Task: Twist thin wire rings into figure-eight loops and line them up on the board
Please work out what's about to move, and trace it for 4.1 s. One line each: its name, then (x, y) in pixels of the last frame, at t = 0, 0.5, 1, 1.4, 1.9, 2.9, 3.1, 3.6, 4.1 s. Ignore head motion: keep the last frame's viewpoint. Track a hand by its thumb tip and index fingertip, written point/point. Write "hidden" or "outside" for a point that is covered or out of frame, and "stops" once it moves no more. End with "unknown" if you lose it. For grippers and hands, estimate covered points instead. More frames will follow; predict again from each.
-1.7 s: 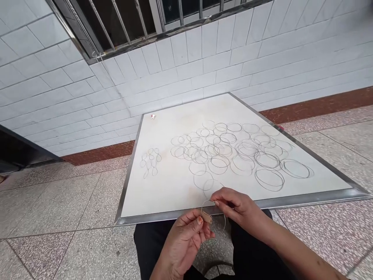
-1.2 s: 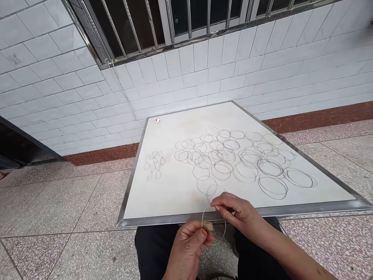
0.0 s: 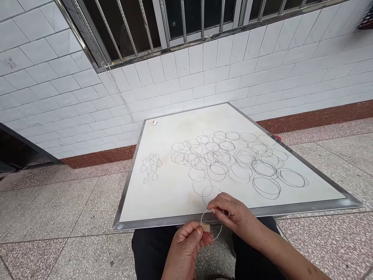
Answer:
thin silver wire ring: (212, 225) (212, 224) (209, 224) (205, 222) (205, 220) (201, 231) stops
left hand: (202, 227)/(208, 230) (206, 232)/(208, 231) (197, 224)/(198, 224) (195, 223)/(194, 220) (195, 221)/(196, 222) (198, 228)/(201, 234) (200, 230)/(203, 239) (201, 231)/(206, 242) (204, 231)/(212, 236)
right hand: (215, 209)/(208, 211) (213, 210)/(207, 211) (218, 211)/(206, 210) (219, 218)/(206, 221) (217, 217)/(206, 217) (211, 240)/(200, 223) (208, 238)/(197, 221) (202, 234)/(201, 226) (203, 228)/(204, 229)

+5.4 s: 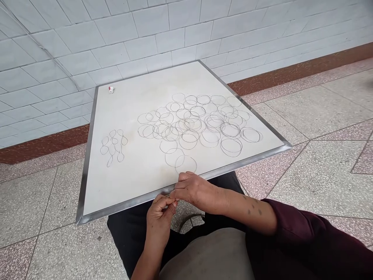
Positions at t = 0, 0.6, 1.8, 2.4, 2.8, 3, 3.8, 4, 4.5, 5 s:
left hand: (177, 202)/(179, 205) (174, 201)/(176, 206) (176, 201)/(179, 198) (173, 203)/(180, 199) (172, 204)/(174, 200) (171, 204)/(172, 200) (166, 201)/(166, 193) (168, 202)/(164, 191) (170, 203)/(165, 191) (170, 200)/(166, 191)
right hand: (176, 197)/(177, 203) (174, 189)/(170, 182) (167, 189)/(171, 194) (167, 189)/(171, 193) (170, 197)/(168, 193) (171, 198)/(168, 193) (169, 197)/(168, 194) (169, 200)/(168, 195) stops

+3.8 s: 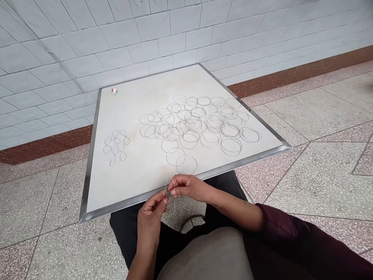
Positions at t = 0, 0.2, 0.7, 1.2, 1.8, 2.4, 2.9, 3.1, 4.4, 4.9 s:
thin silver wire ring: (171, 194) (171, 196) (171, 197) (170, 196) (169, 196) (161, 195) stops
left hand: (168, 198)/(167, 191) (169, 199)/(166, 189) (172, 200)/(167, 189) (171, 198)/(168, 189) (172, 200)/(166, 187) (165, 197)/(157, 187) stops
right hand: (171, 194)/(170, 191) (171, 196)/(170, 192) (171, 198)/(170, 192) (169, 197)/(169, 193) (168, 198)/(167, 194) (165, 208)/(167, 201) (167, 204)/(165, 201) (167, 203)/(166, 202) (168, 199)/(166, 201) (170, 200)/(167, 200)

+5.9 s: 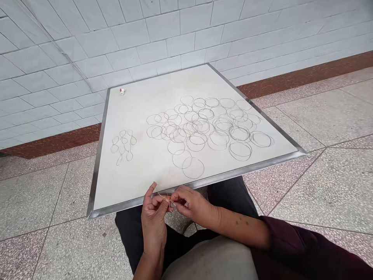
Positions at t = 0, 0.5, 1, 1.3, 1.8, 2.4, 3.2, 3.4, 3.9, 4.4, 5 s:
left hand: (168, 197)/(155, 184) (170, 198)/(159, 184) (170, 197)/(161, 184) (170, 200)/(156, 183) (169, 201)/(161, 185) (171, 203)/(164, 187) (169, 202)/(160, 187) (168, 202)/(158, 186) stops

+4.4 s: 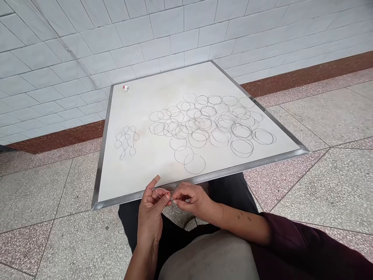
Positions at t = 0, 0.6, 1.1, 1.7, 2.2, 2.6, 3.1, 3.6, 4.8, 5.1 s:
thin silver wire ring: (166, 194) (166, 193) (167, 192) (172, 190) (170, 188) (169, 190) (171, 191) (172, 192) stops
left hand: (169, 193)/(159, 178) (168, 191)/(159, 179) (170, 195)/(161, 177) (172, 195)/(163, 180) (169, 194)/(159, 181) (168, 193)/(160, 181) (170, 194)/(161, 181) (173, 196)/(165, 183) (176, 199)/(168, 184) (176, 199)/(168, 186)
right hand: (176, 201)/(173, 203) (174, 198)/(174, 200) (174, 201)/(174, 201) (174, 195)/(177, 194) (173, 196)/(176, 195) (172, 199)/(174, 197) (173, 201)/(175, 198) (174, 202)/(173, 196) (175, 200)/(176, 198) (175, 200)/(176, 197)

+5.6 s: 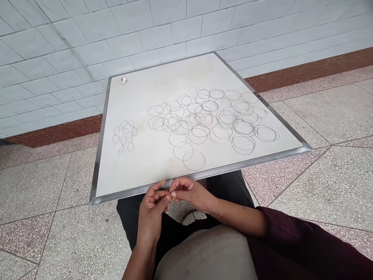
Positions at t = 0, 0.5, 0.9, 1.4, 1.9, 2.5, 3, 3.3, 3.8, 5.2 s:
thin silver wire ring: (173, 187) (172, 190) (171, 189) (173, 189) (173, 187) (172, 188) (172, 187) (171, 190) (170, 197) (151, 172)
left hand: (171, 193)/(165, 182) (171, 194)/(165, 181) (171, 193)/(165, 182) (169, 192)/(165, 181) (169, 192)/(164, 181) (172, 194)/(166, 182) (172, 194)/(166, 182) (173, 197)/(167, 182) (171, 195)/(159, 180) (144, 181)/(138, 174)
right hand: (172, 196)/(173, 193) (172, 195)/(174, 193) (171, 195)/(173, 193) (173, 192)/(174, 192) (172, 191)/(172, 192) (171, 193)/(171, 194) (171, 192)/(173, 193) (170, 196)/(172, 196) (172, 196)/(171, 197) (151, 168)/(151, 167)

